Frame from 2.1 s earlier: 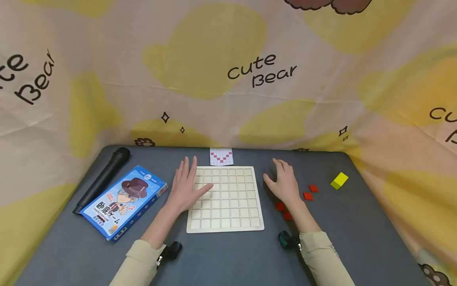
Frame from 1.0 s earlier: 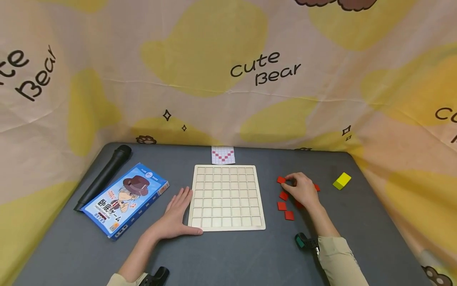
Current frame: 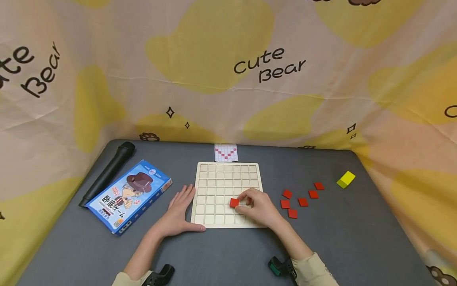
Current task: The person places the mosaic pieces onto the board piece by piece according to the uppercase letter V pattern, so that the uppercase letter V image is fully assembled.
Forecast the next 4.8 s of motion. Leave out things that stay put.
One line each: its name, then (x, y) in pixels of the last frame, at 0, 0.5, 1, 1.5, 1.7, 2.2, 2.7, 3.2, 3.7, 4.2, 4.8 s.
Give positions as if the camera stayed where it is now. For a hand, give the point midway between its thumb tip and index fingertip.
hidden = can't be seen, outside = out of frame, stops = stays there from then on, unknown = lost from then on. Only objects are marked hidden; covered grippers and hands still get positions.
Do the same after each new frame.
red square mosaic tile: (285, 204) (285, 204) (285, 204) (285, 204) (285, 204) (285, 204) (280, 202) (278, 202) (260, 199) (235, 199) (220, 199)
right hand: (235, 205) (230, 210) (229, 211) (248, 203) (263, 203) (284, 205) (279, 205) (277, 205) (259, 201) (234, 201) (219, 200)

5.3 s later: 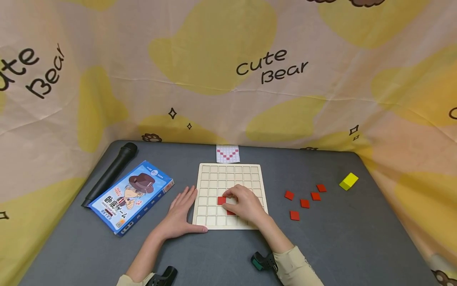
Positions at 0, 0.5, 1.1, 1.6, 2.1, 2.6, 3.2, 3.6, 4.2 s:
red square mosaic tile: (289, 195) (289, 195) (288, 193) (289, 195) (289, 195) (279, 192) (246, 191) (227, 193) (214, 192)
right hand: (220, 202) (233, 197) (278, 194) (288, 197) (288, 197) (278, 195) (245, 193) (226, 194) (212, 193)

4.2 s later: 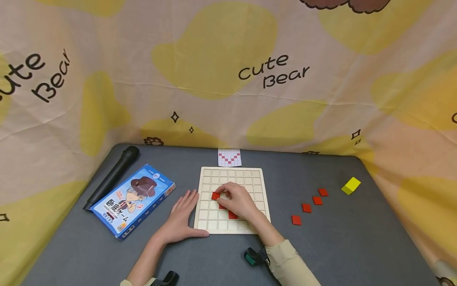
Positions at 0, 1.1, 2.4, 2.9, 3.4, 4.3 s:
red square mosaic tile: (296, 220) (296, 220) (296, 220) (297, 220) (293, 217) (258, 198)
right hand: (213, 197) (226, 194) (292, 213) (294, 221) (291, 220) (256, 200)

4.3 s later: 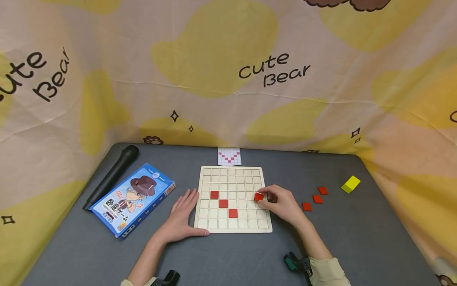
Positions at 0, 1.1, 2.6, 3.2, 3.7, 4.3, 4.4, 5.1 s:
red square mosaic tile: (258, 197) (215, 189) (206, 186) stops
right hand: (256, 199) (212, 190) (205, 188) (231, 182) (275, 190) (302, 204) stops

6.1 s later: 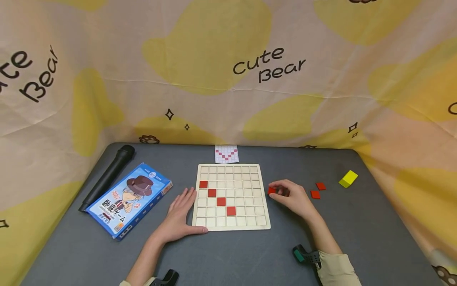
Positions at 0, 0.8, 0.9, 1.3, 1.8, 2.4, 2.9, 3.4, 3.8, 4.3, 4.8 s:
red square mosaic tile: (272, 191) (242, 198) (240, 199) stops
red square mosaic tile: (315, 194) (315, 194) (315, 194) (315, 194) (315, 194) (315, 194) (315, 194) (315, 194) (314, 194) (298, 191) (267, 190)
right hand: (267, 192) (237, 200) (236, 201) (235, 202) (236, 202) (261, 190) (298, 192) (314, 196) (312, 196) (295, 193) (264, 191)

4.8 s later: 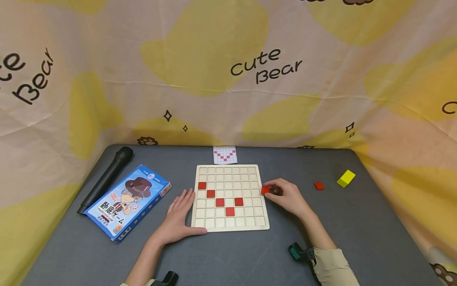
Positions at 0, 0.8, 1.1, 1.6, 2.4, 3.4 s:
red square mosaic tile: (266, 190) (247, 192) stops
right hand: (262, 191) (244, 193) (245, 193) (270, 188) (317, 186) unknown

